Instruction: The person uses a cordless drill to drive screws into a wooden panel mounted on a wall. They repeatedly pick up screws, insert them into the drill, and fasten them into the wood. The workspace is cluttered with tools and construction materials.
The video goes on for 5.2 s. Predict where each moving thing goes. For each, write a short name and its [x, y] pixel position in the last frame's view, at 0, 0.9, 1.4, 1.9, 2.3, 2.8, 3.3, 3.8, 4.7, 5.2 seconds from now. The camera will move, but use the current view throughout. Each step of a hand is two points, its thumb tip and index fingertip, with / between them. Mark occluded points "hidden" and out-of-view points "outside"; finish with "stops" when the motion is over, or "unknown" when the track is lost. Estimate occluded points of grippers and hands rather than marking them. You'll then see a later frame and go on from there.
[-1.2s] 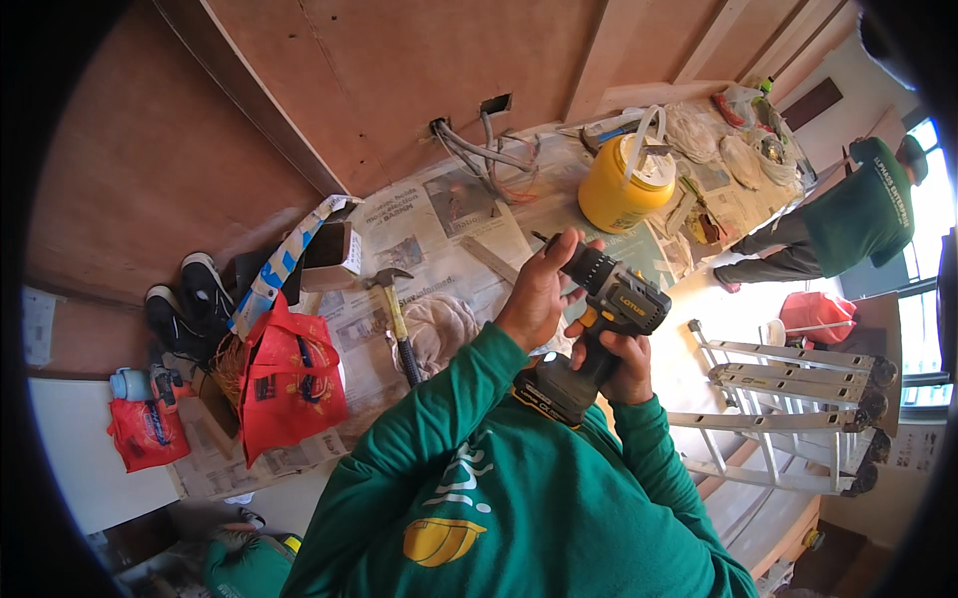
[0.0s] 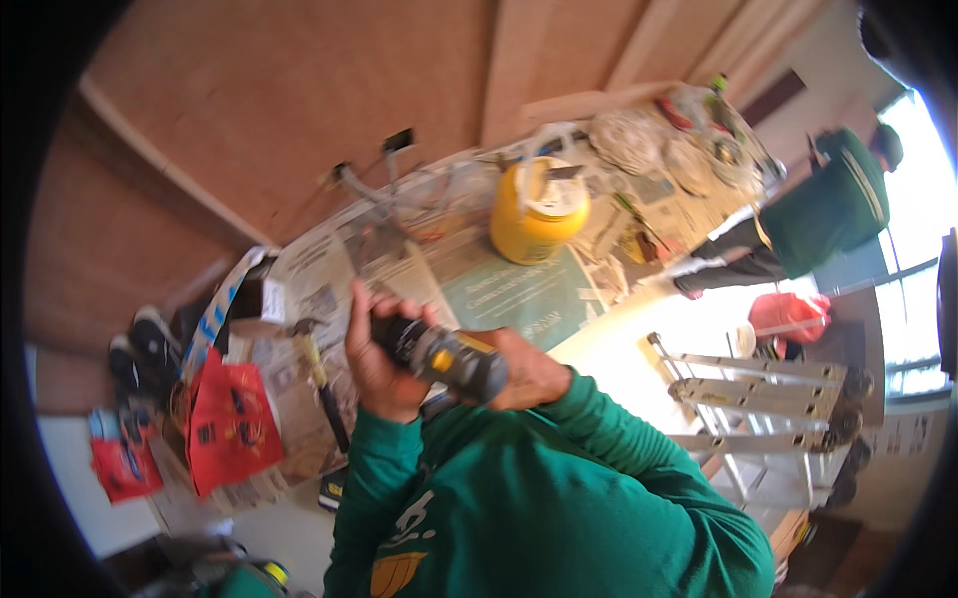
black and yellow cordless drill: [445, 362] [397, 376] [404, 367] [459, 347] [490, 305] [485, 281] [510, 264] [508, 257] [498, 271] [510, 269]
left hand: [348, 287]/[370, 312] [342, 326]/[351, 346] [352, 313]/[355, 333] [402, 282]/[408, 298] [434, 267]/[441, 282] [412, 266]/[444, 262] [427, 258]/[447, 253] [435, 245]/[451, 229] [435, 230]/[447, 241] [457, 223]/[466, 237]
right hand: [463, 395]/[443, 355] [434, 394]/[413, 366] [431, 386]/[420, 361] [466, 373]/[456, 337] [492, 338]/[487, 315] [493, 320]/[490, 307] [522, 301]/[510, 287] [542, 287]/[508, 286] [516, 294]/[504, 281] [525, 305]/[500, 279]

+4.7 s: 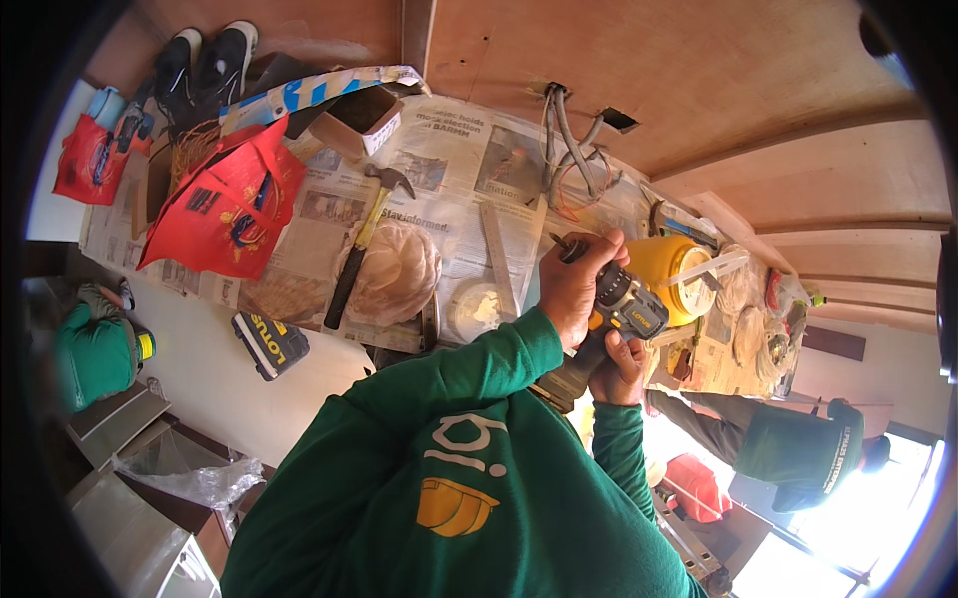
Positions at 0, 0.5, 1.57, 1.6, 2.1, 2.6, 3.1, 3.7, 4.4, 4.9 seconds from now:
black and yellow cordless drill: [623, 306] [636, 316] [643, 325] [643, 325] [645, 331] [606, 323] [607, 326] stops
left hand: [617, 234]/[610, 247] [643, 251]/[632, 262] [652, 265]/[639, 272] [651, 264]/[638, 272] [647, 259]/[639, 274] [580, 228]/[588, 249] [582, 230]/[577, 254] [588, 234]/[579, 255] [603, 244]/[589, 262] [603, 242]/[589, 266]
right hand: [614, 332]/[607, 311] [617, 350]/[607, 308] [628, 357]/[623, 309] [627, 357]/[623, 310] [611, 367]/[607, 331] [578, 351]/[576, 340] [586, 354]/[599, 327] [581, 347]/[601, 323] [577, 355]/[576, 336] [575, 355]/[575, 339]

